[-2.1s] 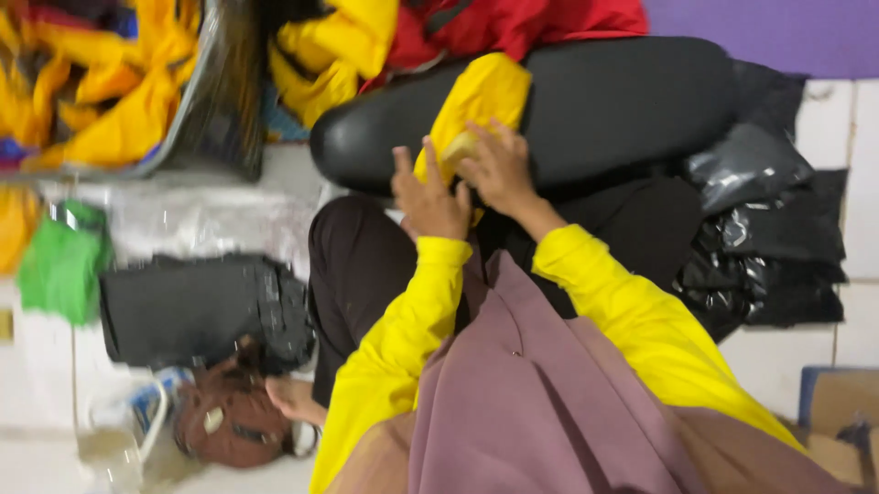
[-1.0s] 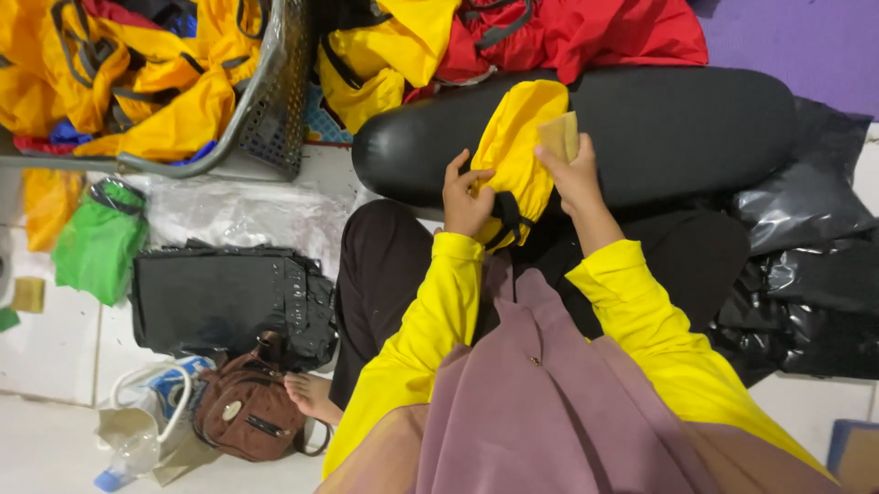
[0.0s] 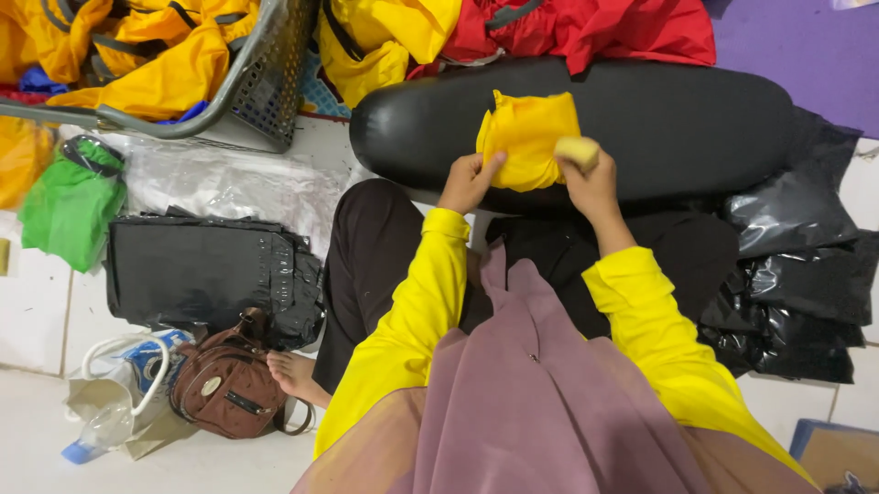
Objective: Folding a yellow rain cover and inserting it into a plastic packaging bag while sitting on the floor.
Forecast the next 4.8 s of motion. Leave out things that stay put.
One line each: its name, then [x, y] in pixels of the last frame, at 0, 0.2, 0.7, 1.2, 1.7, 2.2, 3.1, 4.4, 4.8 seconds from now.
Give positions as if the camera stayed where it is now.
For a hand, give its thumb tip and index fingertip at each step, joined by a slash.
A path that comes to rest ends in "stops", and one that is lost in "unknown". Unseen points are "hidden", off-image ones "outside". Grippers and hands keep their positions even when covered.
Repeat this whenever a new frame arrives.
yellow rain cover: [529, 139] [519, 137] [514, 124] [533, 140] [512, 151] [520, 144] [527, 144] [570, 157] [585, 160]
yellowish sponge: [577, 151] [558, 135] [520, 137] [604, 114] [593, 109] stops
left hand: [501, 156]/[494, 179] [505, 154]/[495, 133] [524, 167]/[503, 116] [533, 169]/[505, 116] [549, 212]/[558, 185] [362, 368]/[442, 315] [223, 182]/[200, 173] [507, 185]/[493, 148] [464, 171]/[458, 169]
right hand: [562, 159]/[569, 148] [543, 147]/[556, 133] [515, 145]/[532, 139] [578, 127]/[615, 103] [517, 150]/[548, 114] [521, 142]/[544, 118] [526, 139]/[552, 115] [573, 152]/[597, 140] [596, 158]/[606, 144]

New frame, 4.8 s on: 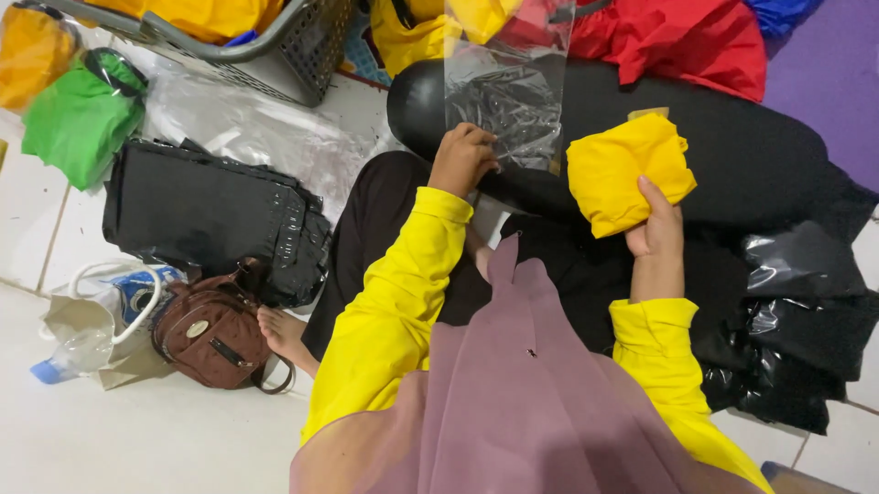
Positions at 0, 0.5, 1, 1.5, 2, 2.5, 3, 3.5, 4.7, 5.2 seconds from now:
yellow rain cover: [626, 173] [647, 186] [678, 177] [594, 182] [593, 181] [606, 183] [616, 184] [662, 188] [588, 146] [580, 158]
clear plastic bag: [504, 89] [504, 97] [509, 61] [581, 101] [583, 98] [550, 100] [493, 69] [505, 118] [503, 104] [487, 104]
left hand: [497, 163]/[491, 160] [514, 166]/[509, 162] [450, 124]/[451, 120] [500, 147]/[479, 129] [499, 125]/[492, 122] [489, 111]/[476, 95] [549, 71]/[535, 46] [531, 164]/[543, 139] [526, 173]/[515, 191] [546, 154]/[536, 166]
right hand: [640, 172]/[650, 161] [654, 186]/[678, 176] [691, 182]/[711, 168] [597, 190]/[652, 160] [593, 186]/[642, 164] [610, 186]/[655, 164] [633, 183]/[662, 159] [680, 189]/[717, 172] [586, 151]/[660, 146] [559, 229]/[564, 154]

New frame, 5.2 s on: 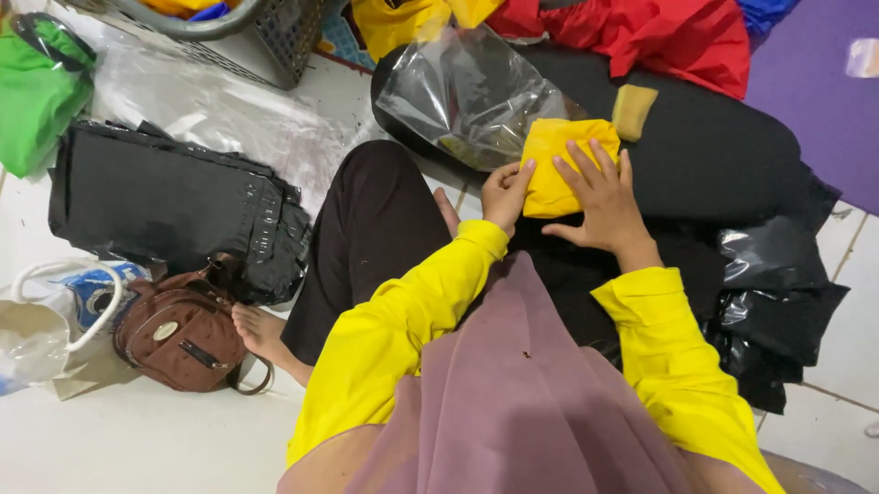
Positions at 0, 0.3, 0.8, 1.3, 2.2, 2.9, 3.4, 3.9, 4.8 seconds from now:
yellow rain cover: [567, 162] [557, 149] [557, 134] [522, 137] [545, 167] [515, 129] [554, 123] [530, 98] [546, 112]
clear plastic bag: [474, 103] [472, 99] [468, 95] [468, 102] [517, 123] [505, 113] [538, 101] [531, 101] [546, 95]
left hand: [534, 157]/[522, 166] [523, 158]/[516, 172] [510, 166]/[502, 163] [533, 194]/[508, 180] [526, 195]/[511, 189] [525, 213]/[524, 205] [534, 200]/[524, 196] [530, 208]/[528, 201] [543, 175]/[551, 165]
right hand: [545, 232]/[553, 158] [566, 180]/[543, 142] [574, 156]/[539, 136] [529, 178]/[530, 137] [544, 219]/[538, 196] [524, 172]/[526, 164] [536, 186]/[541, 154] [543, 141]/[525, 121] [533, 153]/[547, 130]

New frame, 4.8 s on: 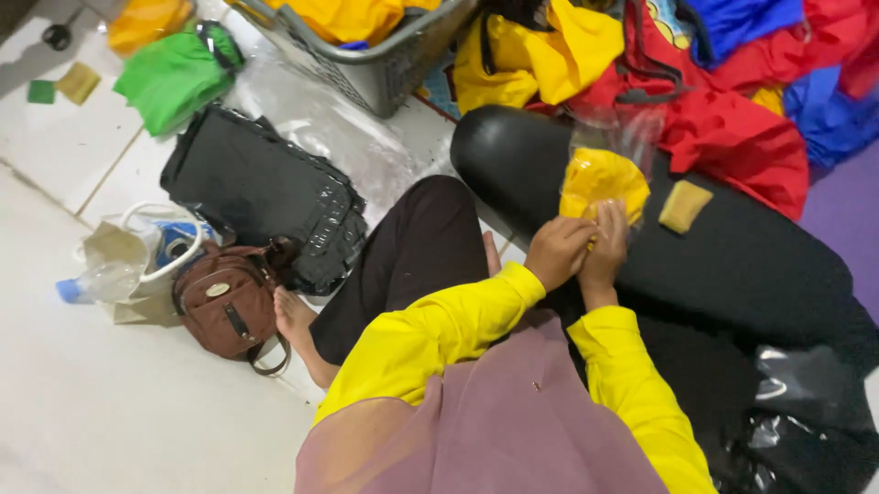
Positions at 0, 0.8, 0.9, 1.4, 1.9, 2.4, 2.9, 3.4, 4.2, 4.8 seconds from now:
yellow rain cover: [604, 187] [605, 152] [605, 147] [608, 156] [600, 163] [599, 173] [601, 184] [599, 182] [586, 184] [590, 179]
clear plastic bag: [608, 172] [604, 172] [605, 172] [606, 183] [599, 194] [598, 196] [598, 201] [593, 200] [592, 186] [587, 178]
left hand: [590, 240]/[599, 233] [601, 243]/[605, 243] [601, 242]/[606, 240] [550, 205]/[580, 184] [555, 200]/[545, 197] [557, 234]/[572, 216] [564, 262]/[568, 260] [553, 245]/[560, 242] [565, 133]/[547, 143] [600, 188]/[617, 155]
right hand: [585, 219]/[603, 202] [595, 179]/[593, 163] [594, 175]/[591, 155] [656, 260]/[668, 243] [663, 263]/[672, 248] [635, 261]/[642, 245] [614, 266]/[619, 247] [607, 274]/[606, 252] [629, 193]/[606, 204] [633, 193]/[663, 183]

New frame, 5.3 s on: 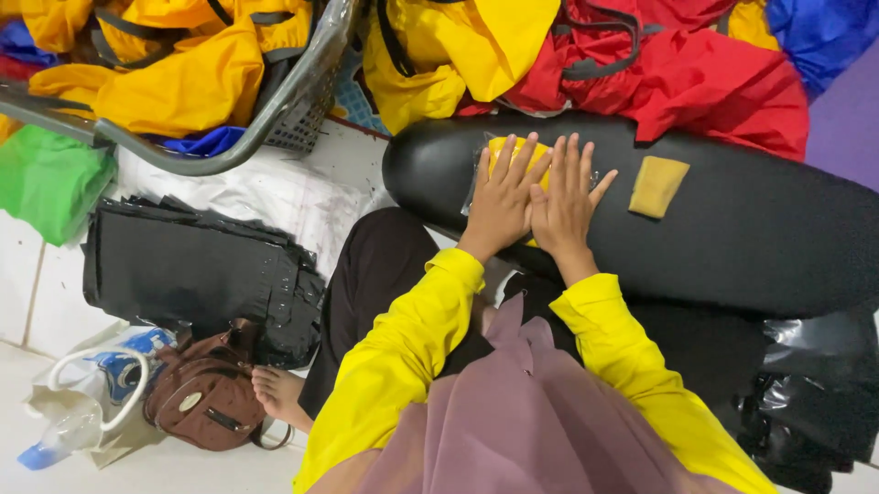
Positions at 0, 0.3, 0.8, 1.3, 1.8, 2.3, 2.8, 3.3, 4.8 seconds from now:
yellow rain cover: [525, 185] [525, 182] [529, 196] [540, 200] [640, 210] [639, 237] [624, 241] [612, 277] [715, 272]
clear plastic bag: [525, 185] [525, 182] [524, 195] [537, 197] [642, 205] [641, 230] [626, 233] [607, 281] [725, 268]
black plastic mailer bag: hidden hidden hidden [199, 276] [331, 246] [444, 189] [453, 174] [600, 234] [575, 218]
left hand: [543, 191]/[556, 152] [539, 189]/[550, 151] [462, 168]/[456, 144] [266, 296]/[263, 285] [434, 239]/[431, 235] [542, 224]/[538, 218] [506, 188]/[497, 175] [565, 256]/[575, 215] [546, 256]/[555, 257]
right hand: [535, 181]/[560, 139] [526, 188]/[554, 141] [560, 194]/[569, 157] [563, 193]/[592, 160] [643, 210]/[673, 202] [668, 242]/[696, 234] [656, 243]/[681, 235] [674, 241]/[687, 232] [752, 300]/[768, 284]

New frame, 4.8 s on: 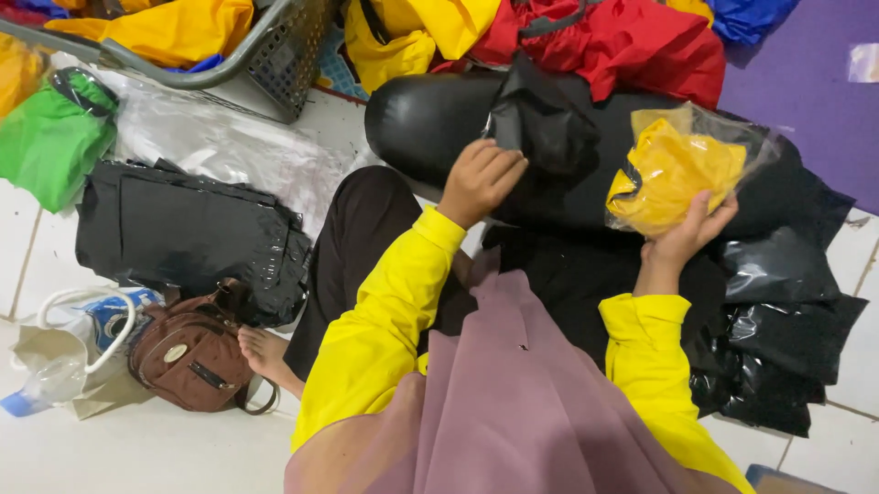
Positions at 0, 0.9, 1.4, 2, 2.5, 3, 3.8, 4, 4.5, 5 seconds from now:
yellow rain cover: [674, 176] [554, 226] [523, 222] [524, 224] [515, 219] [506, 217] [499, 198] [487, 199] [507, 217] [507, 219]
clear plastic bag: [683, 170] [554, 223] [523, 224] [524, 225] [515, 221] [506, 220] [499, 198] [487, 199] [507, 217] [507, 219]
black plastic mailer bag: [541, 121] [518, 120] [497, 137] [511, 131] [508, 135] [527, 132] [517, 129] [518, 126] [533, 140] [536, 144]
left hand: [518, 162]/[525, 162] [543, 191]/[553, 183] [507, 173]/[476, 184] [518, 181]/[502, 185] [471, 157]/[435, 212] [487, 178]/[479, 194] [484, 222]/[488, 216] [489, 224]/[486, 216] [508, 231]/[505, 217] [509, 230]/[503, 219]
right hand: [707, 192]/[723, 182] [574, 200]/[588, 189] [544, 196]/[555, 178] [526, 249]/[514, 219] [531, 226]/[521, 210] [523, 227]/[514, 211] [503, 204]/[513, 213] [495, 203]/[501, 205] [523, 226]/[526, 225] [512, 235]/[513, 220]

